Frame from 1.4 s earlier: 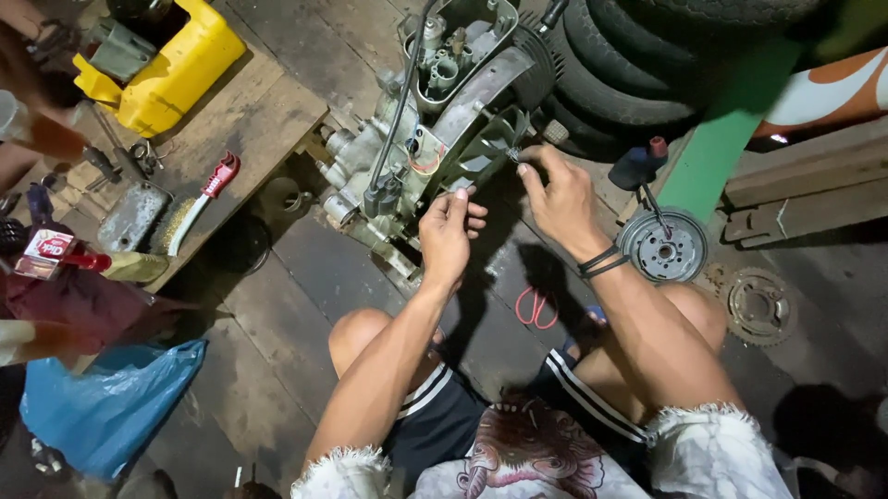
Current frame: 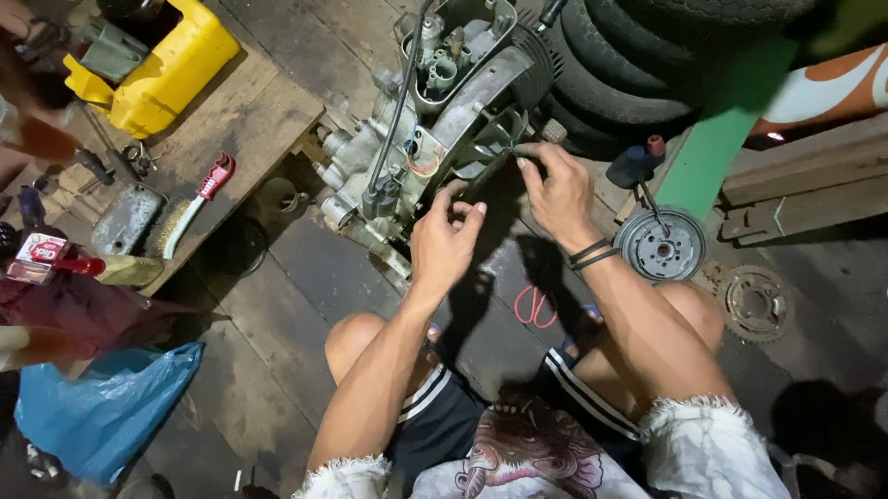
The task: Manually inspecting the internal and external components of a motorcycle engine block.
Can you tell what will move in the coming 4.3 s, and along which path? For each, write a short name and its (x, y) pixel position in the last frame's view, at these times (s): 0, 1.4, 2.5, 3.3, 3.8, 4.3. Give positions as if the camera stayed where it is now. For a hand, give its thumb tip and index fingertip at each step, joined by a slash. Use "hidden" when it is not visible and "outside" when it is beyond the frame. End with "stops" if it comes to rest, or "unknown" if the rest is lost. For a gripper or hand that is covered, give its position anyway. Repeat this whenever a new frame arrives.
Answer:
small metal tool: (508, 150) (515, 143) (499, 112) (483, 160) stops
finned engine flywheel: (483, 150) (442, 152) (442, 152) (452, 165) stops
left hand: (482, 212)/(466, 188) (551, 379)/(556, 376) (452, 323)/(442, 297) (458, 245)/(448, 210) (459, 238)/(452, 216) (458, 232)/(448, 207)
right hand: (523, 163)/(519, 153) (519, 155)/(524, 148) (503, 125)/(506, 121) (488, 169)/(494, 169) (492, 184)/(505, 179) (505, 183)/(508, 171)

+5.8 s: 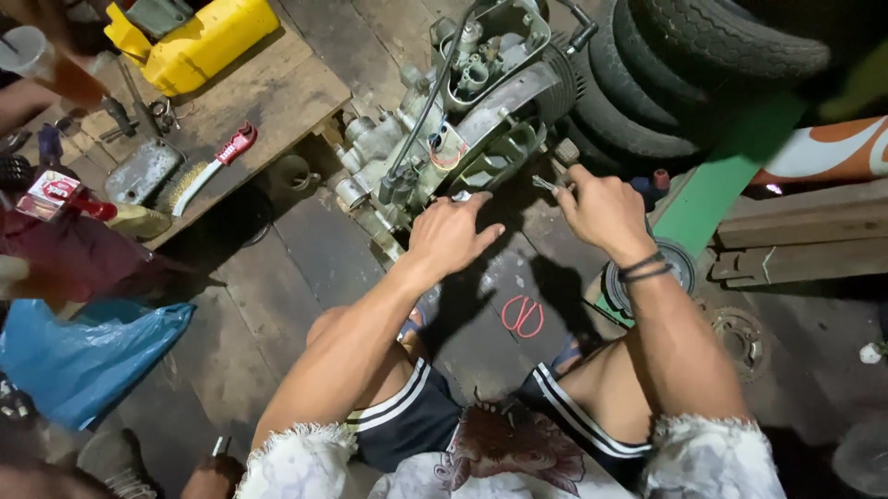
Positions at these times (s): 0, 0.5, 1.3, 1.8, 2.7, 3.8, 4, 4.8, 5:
small metal tool: (547, 184) (519, 153) (547, 175) (549, 175) (540, 150) (519, 148) (541, 178) (538, 146) (539, 177)
left hand: (494, 229)/(484, 199) (496, 232)/(487, 201) (496, 231)/(487, 199) (496, 225)/(488, 201) (482, 207)/(479, 200) (494, 208)/(492, 194) (502, 208)/(498, 182) (500, 213)/(484, 171) (500, 214)/(485, 170)
right hand: (565, 191)/(574, 189) (527, 168)/(539, 176) (556, 182)/(568, 182) (567, 183)/(576, 180) (556, 162)/(560, 159) (524, 163)/(540, 173) (552, 180)/(564, 187) (545, 164)/(560, 167) (554, 185)/(568, 189)

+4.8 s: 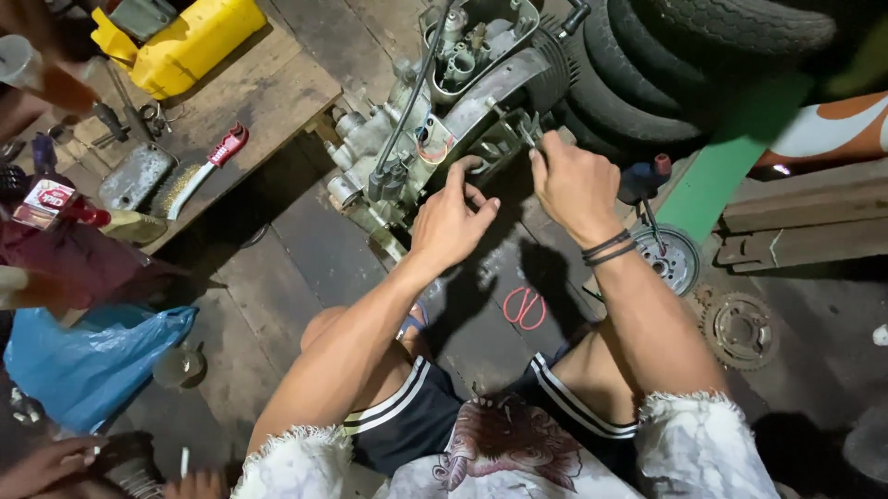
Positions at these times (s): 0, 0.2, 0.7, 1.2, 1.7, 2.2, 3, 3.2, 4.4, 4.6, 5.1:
small metal tool: (529, 139) (532, 170) (530, 153) (532, 128) (528, 136) (538, 131) (531, 137) (538, 98) (533, 116) (540, 182) (537, 145)
right hand: (536, 156)/(551, 159) (547, 177)/(562, 180) (546, 161)/(555, 161) (544, 135)/(549, 139) (546, 144)/(555, 142) (547, 147)/(558, 146) (544, 149)/(555, 147) (545, 122)/(559, 120) (546, 130)/(554, 125) (551, 180)/(558, 174) (555, 158)/(563, 152)

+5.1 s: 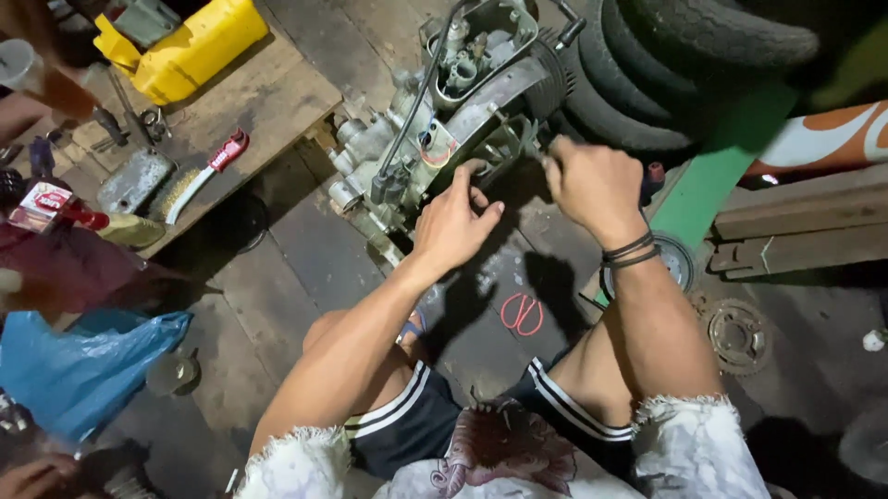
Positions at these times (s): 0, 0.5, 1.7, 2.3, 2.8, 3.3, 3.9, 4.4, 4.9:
right hand: (556, 165)/(564, 160) (546, 167)/(554, 168) (539, 154)/(551, 154) (535, 151)/(548, 152) (538, 149)/(550, 153) (544, 152)/(553, 154) (536, 158)/(550, 164) (539, 160)/(545, 170) (538, 157)/(547, 156)

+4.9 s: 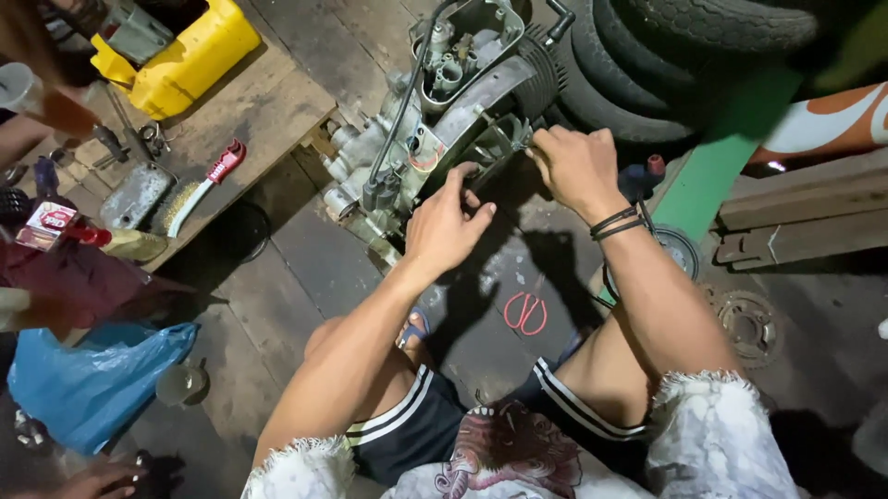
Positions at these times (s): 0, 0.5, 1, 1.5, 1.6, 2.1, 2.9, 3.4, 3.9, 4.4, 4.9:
small metal tool: (526, 141) (526, 136) (534, 132) (531, 132) (541, 137) (526, 120) (532, 113) (534, 119) (519, 123) (511, 126) (508, 130)
left hand: (488, 212)/(472, 171) (487, 213)/(472, 173) (488, 215)/(475, 171) (489, 214)/(475, 172) (487, 215)/(474, 173) (489, 213)/(475, 171) (489, 212)/(480, 172) (492, 210)/(487, 153) (493, 210)/(477, 171) (491, 201)/(473, 180) (489, 190)/(471, 183)
right hand: (534, 152)/(543, 151) (531, 148)/(542, 149) (548, 133)/(549, 134) (550, 136)/(553, 136) (558, 138)/(559, 139) (537, 125)/(545, 122) (542, 122)/(544, 124) (546, 125)/(552, 126) (526, 130)/(538, 120) (521, 127)/(537, 124) (519, 136)/(531, 133)

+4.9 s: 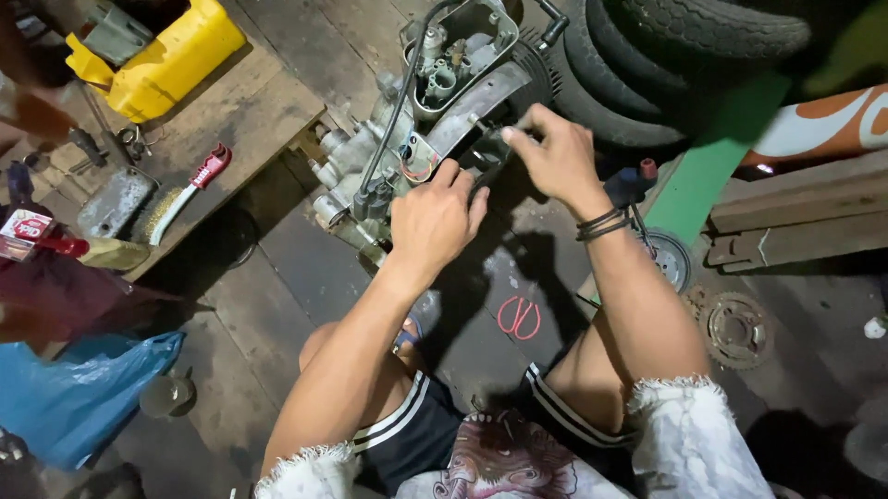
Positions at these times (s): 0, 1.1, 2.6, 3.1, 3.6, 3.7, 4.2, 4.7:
small metal tool: (499, 132) (533, 114) (510, 157) (528, 171) (521, 170) (525, 170) (509, 178) (477, 177)
left hand: (482, 194)/(463, 187) (482, 195)/(466, 186) (478, 237)/(461, 211) (476, 223)/(455, 190) (457, 228)/(450, 183) (456, 246)/(444, 195) (461, 254)/(445, 195) (473, 268)/(466, 226)
right hand: (511, 138)/(524, 135) (546, 124)/(547, 116) (526, 168)/(529, 163) (553, 181)/(553, 172) (545, 178)/(544, 173) (544, 178)/(545, 172) (520, 189)/(520, 176) (493, 192)/(496, 176)

